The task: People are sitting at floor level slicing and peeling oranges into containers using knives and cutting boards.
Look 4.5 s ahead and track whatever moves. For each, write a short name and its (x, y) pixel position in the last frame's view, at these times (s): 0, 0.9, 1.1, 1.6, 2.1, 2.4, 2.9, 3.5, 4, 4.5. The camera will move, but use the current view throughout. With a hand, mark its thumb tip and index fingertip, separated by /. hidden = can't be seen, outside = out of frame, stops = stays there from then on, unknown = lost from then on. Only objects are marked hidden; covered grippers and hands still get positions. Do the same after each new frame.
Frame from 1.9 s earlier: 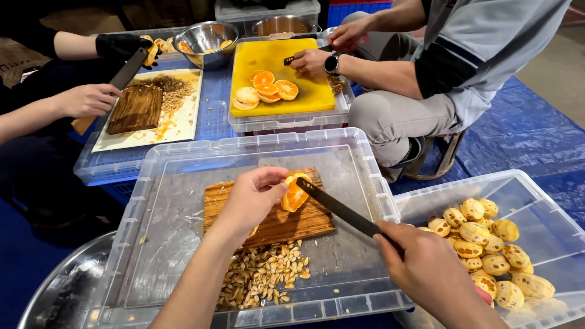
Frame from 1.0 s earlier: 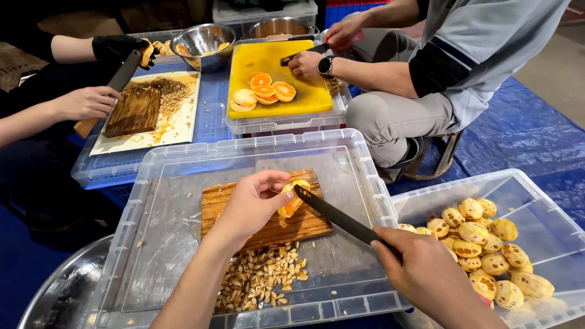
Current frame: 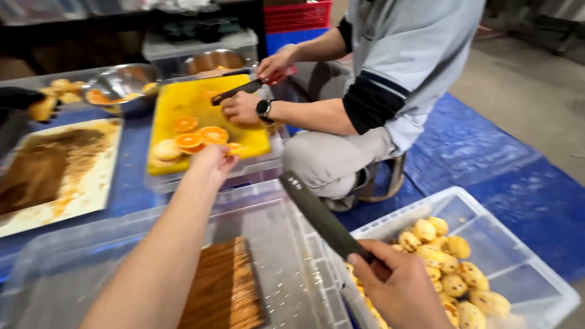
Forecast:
black-bladed knife with pink handle: (346, 245) (296, 303) (290, 310) (286, 314) (289, 312) (282, 314) (283, 313) (282, 327) (288, 317) (289, 313)
peeled orange half: outside outside outside (137, 320) (160, 308) (149, 317) (147, 316) (149, 310) (153, 313) (154, 307)
left hand: (230, 150)/(223, 143) outside/(143, 306) outside/(137, 305) (146, 295)/(143, 281) (166, 294)/(178, 267) (158, 302)/(173, 285) (158, 302)/(166, 288) (159, 294)/(166, 281) (157, 296)/(173, 275) (160, 291)/(172, 275)
right hand: (352, 259)/(348, 252) (313, 317)/(304, 306) (306, 325)/(298, 314) outside/(295, 318) outside/(298, 322) outside/(294, 315) outside/(293, 313) outside/(283, 324) outside/(294, 312) outside/(293, 311)

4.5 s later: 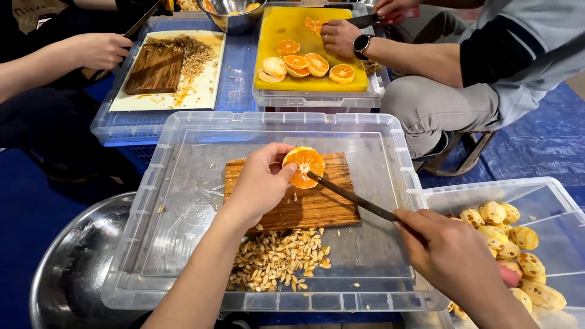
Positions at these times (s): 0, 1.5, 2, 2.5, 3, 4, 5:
peeled orange half: (303, 167) (308, 155) (302, 156) (308, 159) (306, 161) (314, 166) (316, 170)
left hand: (294, 164)/(301, 157) (302, 153)/(302, 143) (293, 153)/(292, 140) (300, 154)/(300, 144) (298, 156)/(301, 148) (309, 157)/(310, 148) (308, 159)/(315, 150)

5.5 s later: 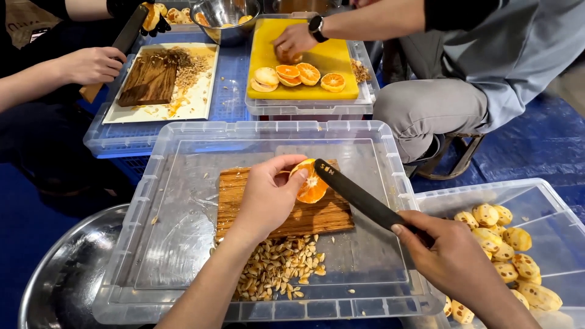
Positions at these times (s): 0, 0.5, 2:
peeled orange half: (310, 181) (307, 189) (287, 170)
left hand: (306, 171)/(311, 160) (301, 175)/(307, 165) (279, 185)/(290, 148)
right hand: (398, 230)/(388, 226) (414, 228)/(398, 215) (397, 230)/(387, 216)

